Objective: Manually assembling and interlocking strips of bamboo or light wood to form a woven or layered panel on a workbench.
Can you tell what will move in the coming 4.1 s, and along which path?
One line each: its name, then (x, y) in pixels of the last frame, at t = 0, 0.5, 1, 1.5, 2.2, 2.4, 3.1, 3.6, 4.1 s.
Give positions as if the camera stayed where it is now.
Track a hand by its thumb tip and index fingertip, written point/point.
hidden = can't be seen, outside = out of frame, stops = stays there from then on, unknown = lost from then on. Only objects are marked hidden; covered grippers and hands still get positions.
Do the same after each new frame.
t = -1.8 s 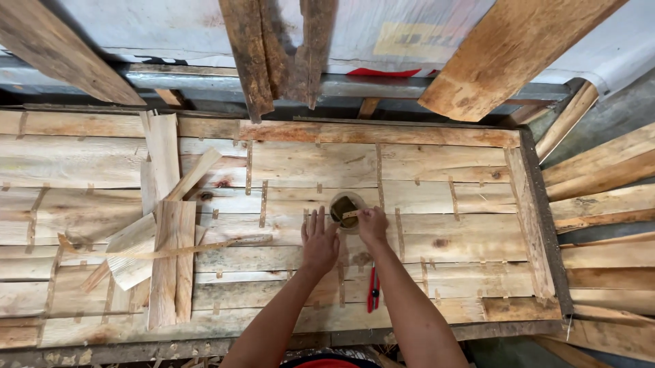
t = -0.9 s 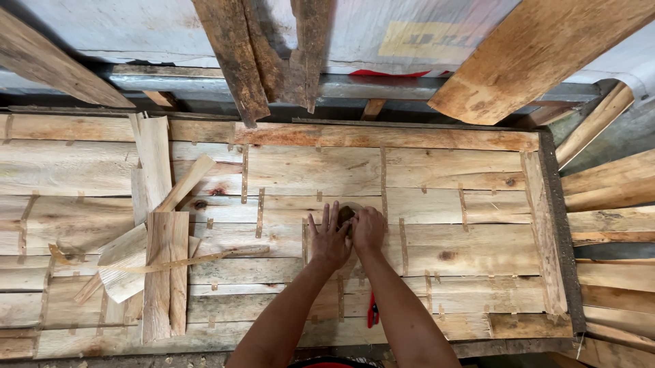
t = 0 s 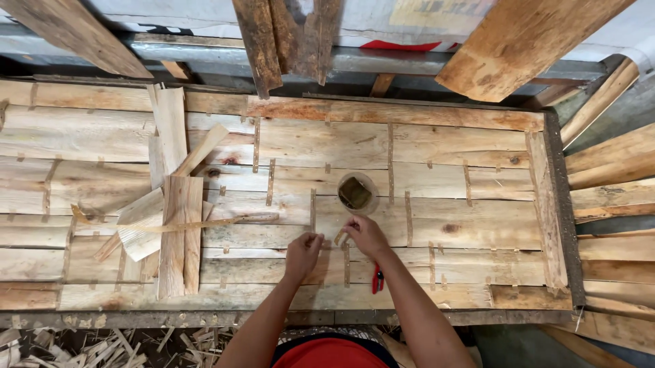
short piece of brown paper tape: (341, 237) (332, 246) stops
left hand: (320, 235)/(321, 239) (319, 271)/(322, 251) (319, 274)/(329, 249) (320, 273)/(328, 250) (321, 273)/(327, 246) stops
right hand: (342, 227)/(346, 228) (332, 240)/(335, 239) (331, 239)/(335, 237) (329, 238)/(334, 236) (328, 238)/(333, 235) (329, 238)/(333, 235) (332, 241)/(327, 226) (331, 244)/(331, 236) (328, 246)/(331, 241)

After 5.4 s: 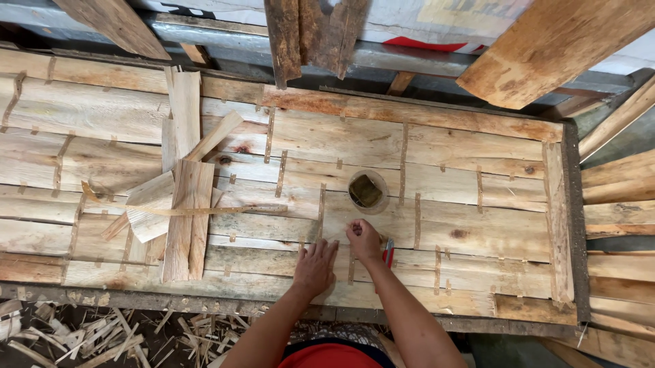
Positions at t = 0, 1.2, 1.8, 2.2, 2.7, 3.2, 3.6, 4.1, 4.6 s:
clear plastic cup with sponge: (367, 191) (367, 191) (367, 191) (352, 188) (320, 191) stops
short piece of brown paper tape: (355, 229) (342, 244) (340, 249) (330, 239) (327, 226) (351, 233) (393, 232) (507, 223) (523, 218)
left hand: (333, 273)/(334, 239) (341, 247)/(340, 243) (340, 252)/(337, 252) (329, 243)/(328, 241) (326, 229)/(326, 230) (347, 233)/(347, 235) (374, 230)/(367, 221) (485, 246)/(487, 231) (501, 231)/(509, 211)
right hand: (346, 226)/(349, 224) (347, 247)/(340, 243) (364, 228)/(368, 215) (360, 195)/(362, 195) (336, 222)/(333, 222) (355, 233)/(354, 234) (394, 232)/(394, 236) (509, 226)/(509, 226) (525, 218)/(523, 220)

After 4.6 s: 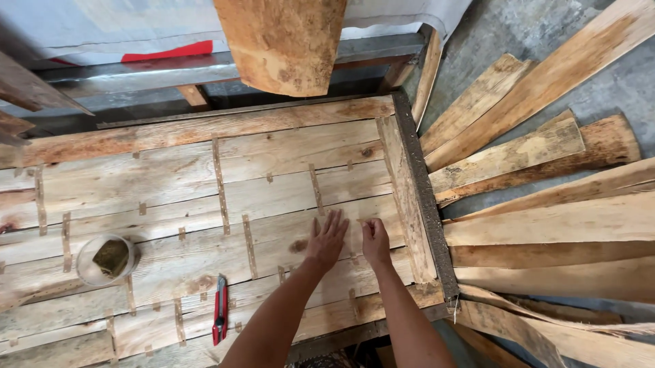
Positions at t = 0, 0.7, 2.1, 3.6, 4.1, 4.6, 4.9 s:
short piece of brown paper tape: (362, 222) (362, 220) (358, 196) (360, 189) (365, 189) stops
left hand: (342, 242)/(346, 218) (352, 234)/(354, 207) stops
right hand: (363, 222)/(364, 224) (365, 220)/(363, 222) (361, 195)/(363, 195) (357, 195)/(367, 186) (357, 199)/(367, 190) (359, 199)/(370, 199) (354, 205)/(369, 202)

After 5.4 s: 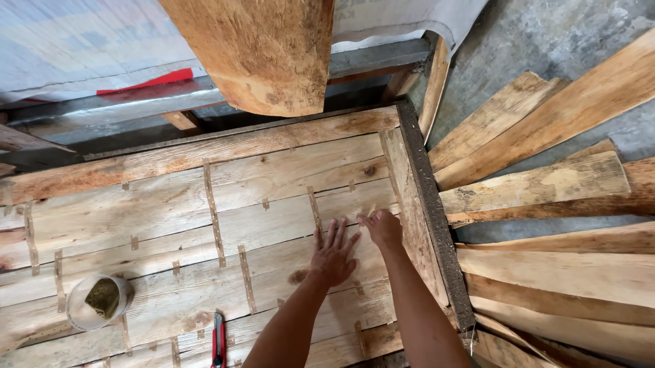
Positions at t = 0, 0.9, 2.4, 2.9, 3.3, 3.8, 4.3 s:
left hand: (355, 261)/(357, 232) (356, 261)/(358, 231) (311, 291)/(317, 277) (280, 346)/(283, 331) (223, 361)/(222, 358) outside/(146, 353) outside
right hand: (357, 219)/(372, 221) (360, 225)/(374, 222) (372, 267)/(369, 258) (308, 322)/(314, 321) (279, 322)/(283, 316) (199, 346)/(201, 337) outside

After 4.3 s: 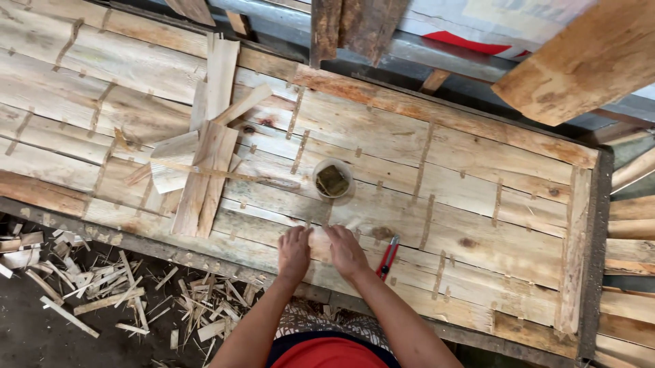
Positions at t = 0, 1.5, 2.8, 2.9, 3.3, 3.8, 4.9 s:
long strip of brown paper tape: (205, 171) (205, 171) (212, 180) (211, 181) (205, 187) (207, 193) (192, 202)
left hand: (307, 246)/(312, 230) (282, 223)/(286, 203) (240, 192)/(252, 180) (241, 192)/(252, 183) (266, 216)/(271, 214) (274, 225)/(277, 223) (258, 212)/(268, 203)
right hand: (333, 245)/(327, 227) (332, 244)/(326, 225) (314, 226)/(317, 220) (317, 228)/(319, 224) (282, 221)/(290, 207) (279, 228)/(283, 224) (303, 218)/(302, 222)

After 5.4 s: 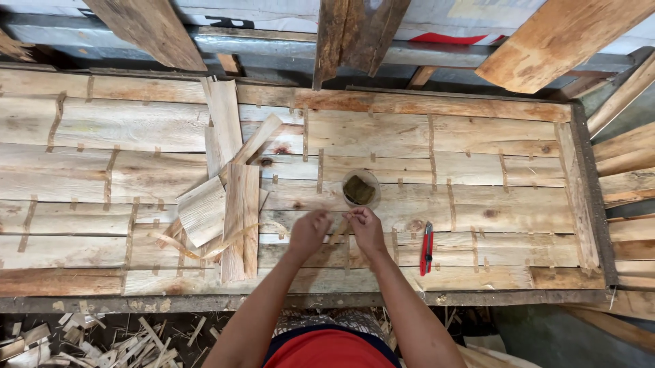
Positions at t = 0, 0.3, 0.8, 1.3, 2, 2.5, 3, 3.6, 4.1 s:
clear plastic cup with sponge: (360, 189) (360, 189) (360, 189) (360, 189) (360, 189) (360, 189) (360, 189) (356, 182) (378, 180)
short piece of brown paper tape: (341, 228) (347, 220) (356, 186) (355, 182) (354, 180) (355, 178) (354, 179) (351, 184) (331, 191)
left hand: (330, 219)/(326, 211) (340, 225)/(338, 226) (347, 200)/(340, 192) (352, 192)/(341, 186) (353, 186)/(342, 184) (353, 181)/(340, 183) (350, 186)/(340, 184) (347, 191)/(338, 185) (322, 200)/(320, 194)
right hand: (350, 214)/(349, 213) (355, 206)/(356, 203) (369, 191)/(383, 180) (355, 185)/(375, 170) (350, 183)/(371, 169) (349, 183)/(371, 166) (347, 186)/(370, 169) (357, 175)/(369, 174) (391, 172)/(396, 177)

